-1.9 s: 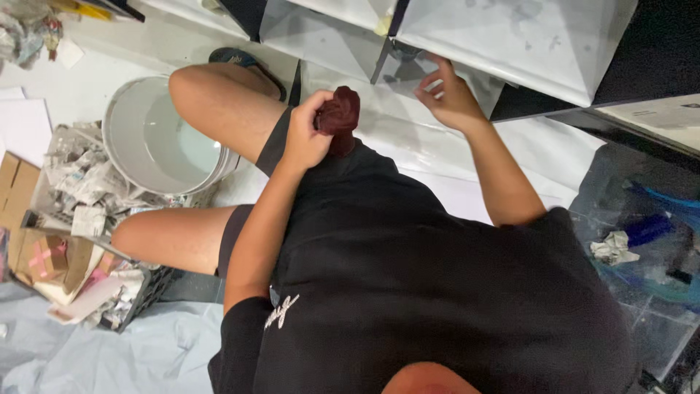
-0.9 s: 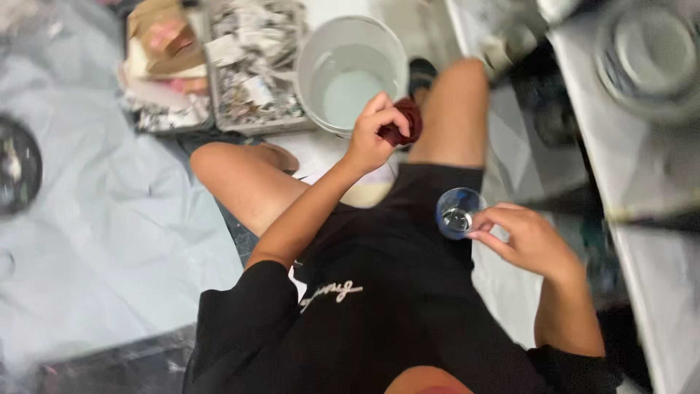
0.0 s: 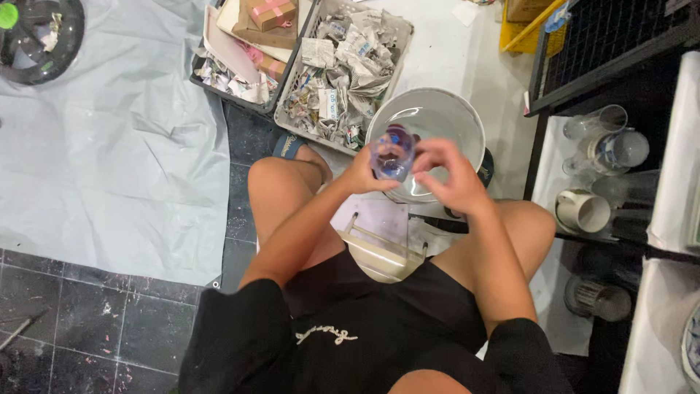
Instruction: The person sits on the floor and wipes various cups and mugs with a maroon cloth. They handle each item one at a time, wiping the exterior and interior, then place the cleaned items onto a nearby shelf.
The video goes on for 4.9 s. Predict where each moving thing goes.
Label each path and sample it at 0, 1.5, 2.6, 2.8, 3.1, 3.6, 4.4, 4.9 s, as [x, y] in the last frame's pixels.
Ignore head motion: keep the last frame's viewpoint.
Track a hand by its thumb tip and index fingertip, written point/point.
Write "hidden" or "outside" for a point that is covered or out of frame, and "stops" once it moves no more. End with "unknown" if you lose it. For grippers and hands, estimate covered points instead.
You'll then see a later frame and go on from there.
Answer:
maroon cloth: [398, 148] [417, 128] [430, 143] [399, 140] [422, 135] [400, 122] [491, 112] [470, 131]
blue-patterned drinking glass: [392, 153] [350, 114] [392, 148] [351, 122] [368, 115] [375, 132] [395, 119] [412, 130]
left hand: [398, 187]/[400, 157] [347, 133]/[371, 115] [392, 173]/[399, 153] [351, 145]/[368, 124] [377, 137]/[369, 108] [386, 154]/[382, 120] [397, 144]/[393, 103] [419, 147]/[411, 112]
right hand: [421, 174]/[425, 147] [456, 128]/[456, 117] [446, 130]/[442, 117] [417, 144]/[412, 142] [466, 118]/[445, 112] [409, 162]/[413, 121] [505, 121]/[507, 105] [491, 136]/[495, 119]

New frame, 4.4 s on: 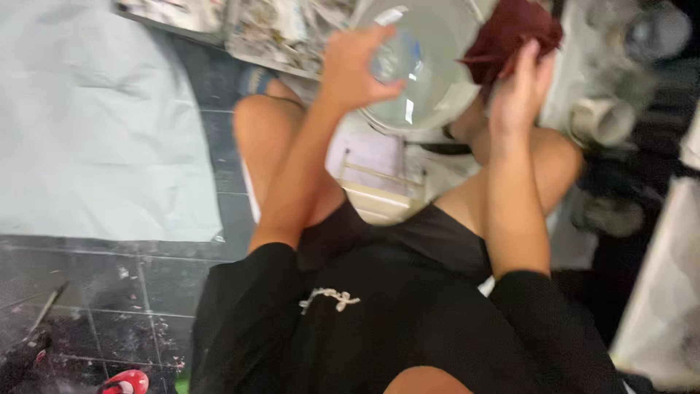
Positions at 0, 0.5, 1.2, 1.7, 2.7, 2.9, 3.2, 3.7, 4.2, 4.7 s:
maroon cloth: [512, 39] [485, 66] [388, 103] [391, 140] [395, 114] [394, 120] [409, 117] [409, 119] [411, 112] [423, 106]
blue-patterned drinking glass: [395, 59] [416, 71] [385, 94] [380, 92] [392, 97] [393, 92] [395, 92] [393, 97] [399, 84] [405, 82]
left hand: [399, 90]/[392, 38] [425, 93]/[414, 49] [374, 67]/[379, 86] [382, 98]/[374, 77] [374, 76]/[384, 95] [373, 81]/[383, 89] [396, 97]/[382, 80] [363, 71]/[385, 98] [386, 85]/[386, 68] [396, 96]/[398, 58]
right hand: [529, 51]/[532, 29] [511, 71]/[516, 48] [387, 130]/[386, 86] [389, 128]/[384, 114] [397, 124]/[396, 104] [395, 123]/[395, 109] [409, 114]/[408, 96] [411, 127]/[407, 103] [410, 111]/[407, 100] [430, 97]/[426, 91]

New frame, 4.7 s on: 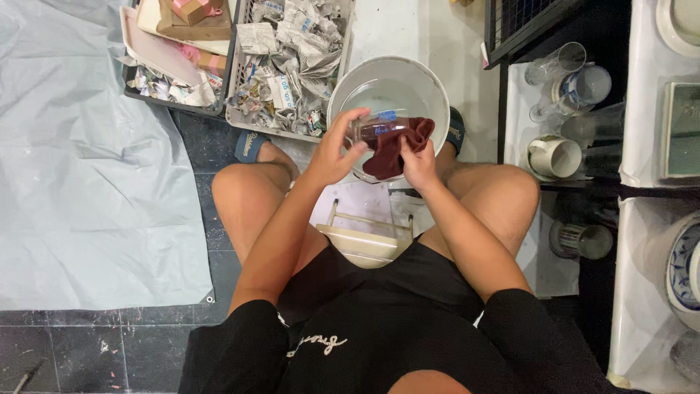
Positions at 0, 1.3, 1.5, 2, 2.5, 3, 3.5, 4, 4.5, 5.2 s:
maroon cloth: [396, 148] [435, 112] [474, 80] [455, 129] [391, 89] [396, 122] [417, 130] [408, 150] [397, 141] [363, 150]
blue-patterned drinking glass: [375, 129] [381, 116] [346, 94] [364, 106] [362, 106] [374, 113] [405, 110] [379, 140] [375, 126] [352, 143]
left hand: [365, 145]/[365, 111] [374, 143]/[360, 98] [322, 106]/[335, 88] [342, 124]/[364, 90] [370, 137]/[358, 97] [380, 141]/[369, 105] [365, 156]/[358, 106] [377, 167]/[370, 119] [376, 132]/[364, 121] [344, 116]/[369, 134]
right hand: [401, 140]/[398, 134] [468, 95]/[431, 88] [508, 103]/[483, 68] [436, 130]/[449, 81] [369, 123]/[391, 70] [386, 128]/[390, 93] [434, 85]/[405, 88] [410, 106]/[382, 116] [422, 119]/[398, 112] [360, 165]/[356, 121]

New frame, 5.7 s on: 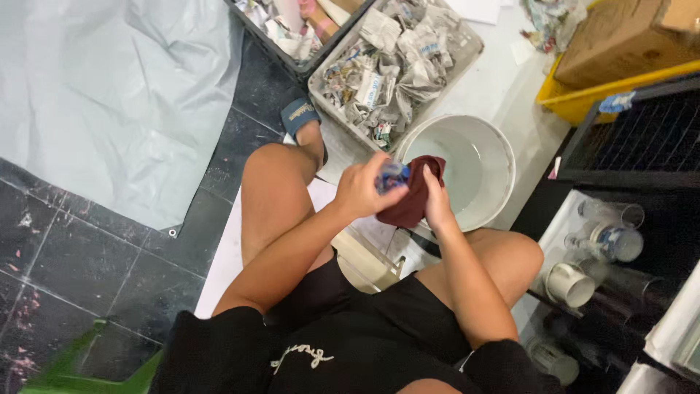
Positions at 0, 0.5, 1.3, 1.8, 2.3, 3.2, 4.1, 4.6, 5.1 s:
maroon cloth: [416, 192] [457, 193] [532, 381] outside outside [491, 373] [504, 349] outside outside
blue-patterned drinking glass: [392, 177] [448, 181] outside [575, 387] hidden hidden hidden hidden hidden
plain clear drinking glass: hidden hidden hidden hidden hidden hidden hidden outside [550, 370]
left hand: [404, 189]/[391, 165] [458, 189]/[442, 174] outside/[615, 388] [551, 380]/[604, 383] [536, 338]/[556, 335] [533, 333]/[546, 333] outside outside [537, 386]/[574, 375]
right hand: [429, 168]/[414, 164] [459, 203]/[472, 188] [507, 363]/[566, 363] [490, 390]/[501, 385] outside [532, 374]/[534, 378] [539, 353]/[545, 358] outside outside/[544, 379]

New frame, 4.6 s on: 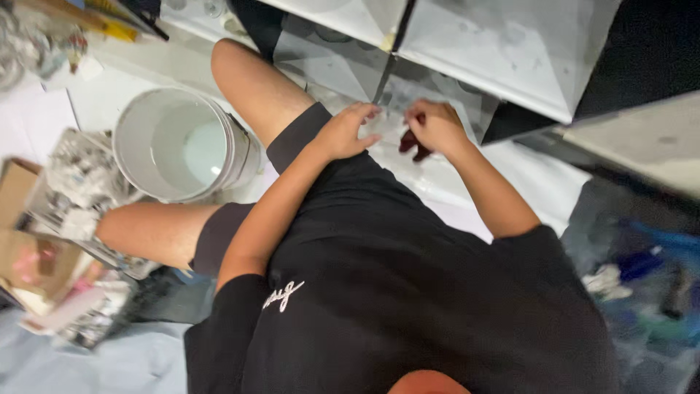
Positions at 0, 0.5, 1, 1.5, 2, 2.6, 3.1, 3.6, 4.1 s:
maroon cloth: [415, 142] [301, 198] [217, 199] [201, 143] [177, 170] [181, 170] [205, 219] [219, 219] [202, 208]
plain clear drinking glass: [396, 101] [270, 175] [201, 198] [200, 202] [190, 210] [179, 224] [199, 236] [205, 228] [183, 224]
left hand: [379, 140]/[380, 108] [285, 186]/[279, 146] [209, 194]/[188, 191] [203, 221]/[181, 204] [206, 203]/[177, 199] [197, 218]/[165, 211] [213, 238]/[198, 224] [222, 232]/[195, 217] [185, 229]/[149, 223]
right hand: [410, 117]/[410, 116] [287, 188]/[277, 180] [188, 170]/[187, 178] [179, 104]/[172, 115] [168, 150]/[157, 148] [195, 180]/[178, 152] [231, 231]/[217, 229] [240, 220]/[216, 229] [205, 218]/[197, 216]

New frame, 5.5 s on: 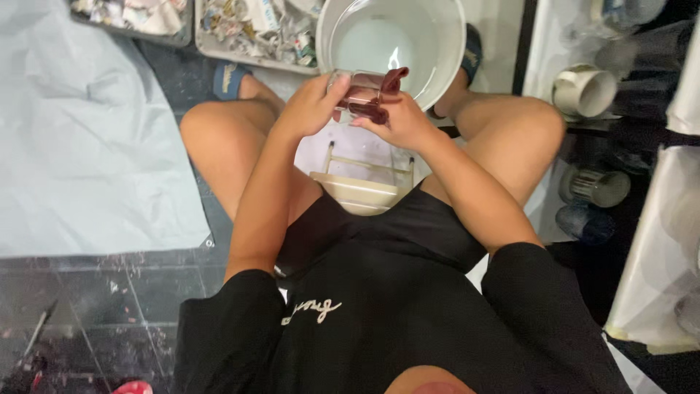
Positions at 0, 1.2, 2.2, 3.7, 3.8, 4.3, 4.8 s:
maroon cloth: [372, 95] [383, 76] [452, 30] [444, 40] [449, 46] [443, 27] [356, 90]
plain clear drinking glass: [359, 93] [367, 75] [338, 44] [369, 80] [362, 83] [392, 44] [370, 44]
left hand: [339, 73]/[342, 91] [349, 51]/[353, 68] [313, 59]/[342, 22] [347, 79]/[382, 85] [333, 78]/[376, 89] [357, 46]/[401, 43] [371, 54]/[398, 47]
right hand: [356, 125]/[353, 100] [358, 107]/[361, 87] [450, 21]/outside [491, 28]/outside [509, 16]/outside outside [379, 99]/[386, 53]

